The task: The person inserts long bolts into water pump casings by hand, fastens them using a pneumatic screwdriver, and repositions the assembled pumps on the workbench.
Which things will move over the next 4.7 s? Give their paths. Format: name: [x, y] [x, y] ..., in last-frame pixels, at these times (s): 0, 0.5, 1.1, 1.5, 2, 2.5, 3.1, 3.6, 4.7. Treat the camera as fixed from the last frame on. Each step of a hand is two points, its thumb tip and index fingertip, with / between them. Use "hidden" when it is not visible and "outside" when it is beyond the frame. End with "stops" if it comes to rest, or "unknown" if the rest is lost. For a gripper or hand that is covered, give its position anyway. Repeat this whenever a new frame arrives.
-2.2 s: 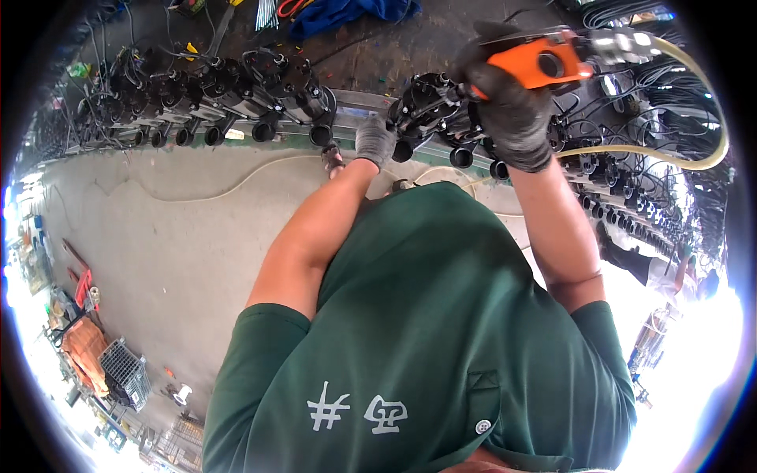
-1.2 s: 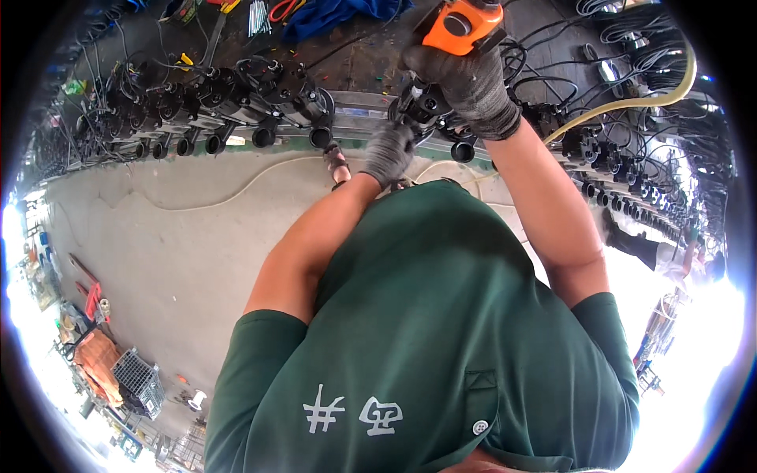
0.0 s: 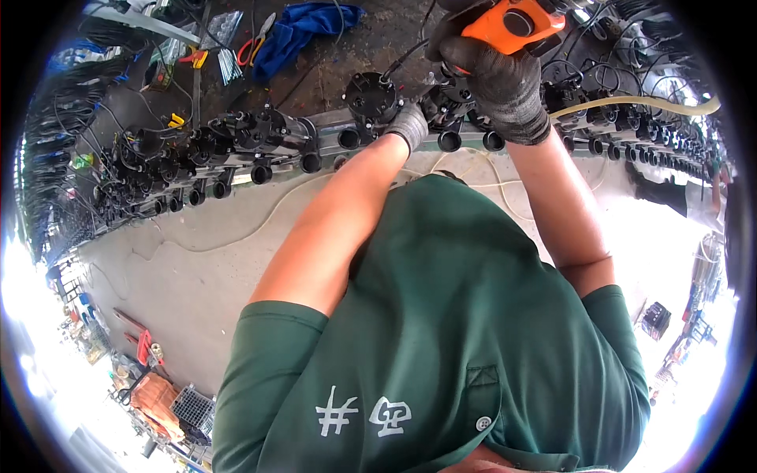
orange pneumatic screwdriver with air hose: [509, 28] [429, 30] [414, 21] [417, 28] [319, 49] [423, 54] [539, 205] [496, 264] [493, 241]
black and steel water pump: [371, 102] [371, 102] [371, 102] [370, 106] [363, 121] [370, 111] [438, 87] [370, 72] [427, 97]
left hand: [422, 122]/[423, 115] [425, 115]/[426, 109] [397, 155]/[399, 151] [373, 130]/[365, 98] [373, 130]/[370, 106] [371, 127]/[368, 108] [391, 73]/[379, 62] [332, 20]/[336, 31] [385, 64]/[381, 52]
right hand: [444, 39]/outside [384, 64]/[385, 27] [377, 48]/[380, 14] [375, 65]/[374, 22] [312, 99]/[299, 70] [369, 94]/[353, 45] [522, 210]/[528, 199] [487, 275]/[489, 264] [491, 259]/[490, 248]

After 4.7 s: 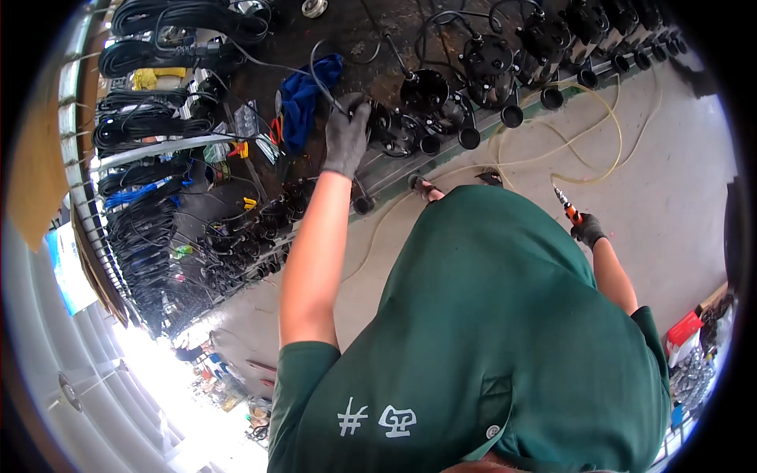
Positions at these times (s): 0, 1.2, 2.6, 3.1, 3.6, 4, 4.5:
orange pneumatic screwdriver with air hose: [572, 214] [610, 177] [515, 30] [452, 23] [452, 7] outside outside
black and steel water pump: [390, 130] [369, 153] [363, 167] stops
left hand: [366, 105]/[360, 94] [355, 126]/[366, 126] [491, 89]/[507, 78] [491, 71]/[502, 73] [500, 121]/[501, 114] [426, 118]/[428, 114] [436, 108]/[434, 101]
right hand: [575, 235]/[571, 223] [599, 186]/[601, 169] [465, 59]/[462, 27] [418, 63]/[411, 32] [425, 45]/[411, 19] [420, 12]/outside [364, 41]/[349, 11]

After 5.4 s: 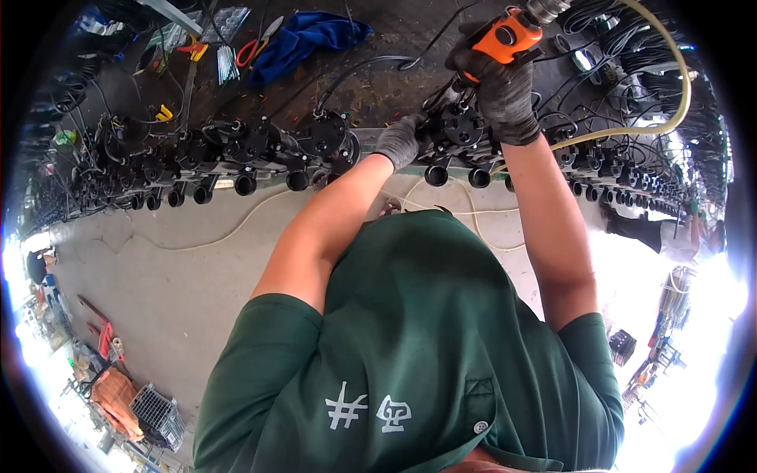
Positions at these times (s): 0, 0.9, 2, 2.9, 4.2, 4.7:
orange pneumatic screwdriver with air hose: [504, 40] [584, 137] [580, 139] [562, 113] [504, 79] [542, 92]
black and steel water pump: [453, 128] [454, 131] [451, 131] [457, 134] [457, 143] [468, 138]
left hand: [424, 140]/[424, 124] [426, 146]/[430, 118] [413, 154]/[406, 144] [417, 151]/[408, 142] [423, 179]/[422, 172] [416, 178]/[419, 170]
right hand: [460, 58]/[464, 32] [550, 131]/[555, 94] [537, 136]/[544, 104] [519, 124]/[523, 92] [462, 99]/[479, 60] [504, 92]/[522, 57]

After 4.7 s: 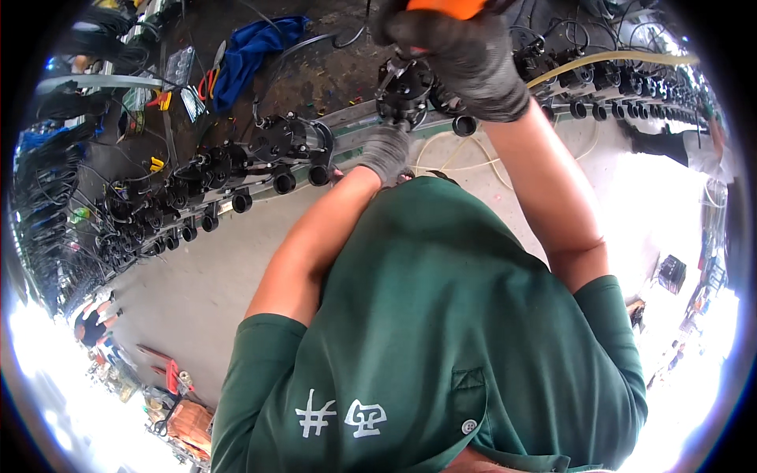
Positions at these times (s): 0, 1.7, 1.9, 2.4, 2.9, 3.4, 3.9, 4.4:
orange pneumatic screwdriver with air hose: [444, 8] [429, 20] [444, 24] [433, 53] [426, 46] [366, 48] [559, 165] [516, 251]
black and steel water pump: [405, 91] [397, 92] [397, 92] [398, 99] [396, 108] [396, 119] [486, 117] [404, 70]
left hand: [401, 145]/[404, 137] [429, 112]/[442, 101] [413, 151]/[414, 149] [386, 119]/[376, 89] [383, 120]/[373, 94] [382, 120]/[377, 95] [402, 75]/[386, 57] [348, 10]/[349, 19]
right hand: [399, 28]/outside [404, 45]/[404, 9] [408, 39]/[411, 2] [408, 37]/outside [392, 52]/[396, 30] [339, 81]/[331, 42] [531, 161]/[539, 141] [501, 252]/[507, 247]

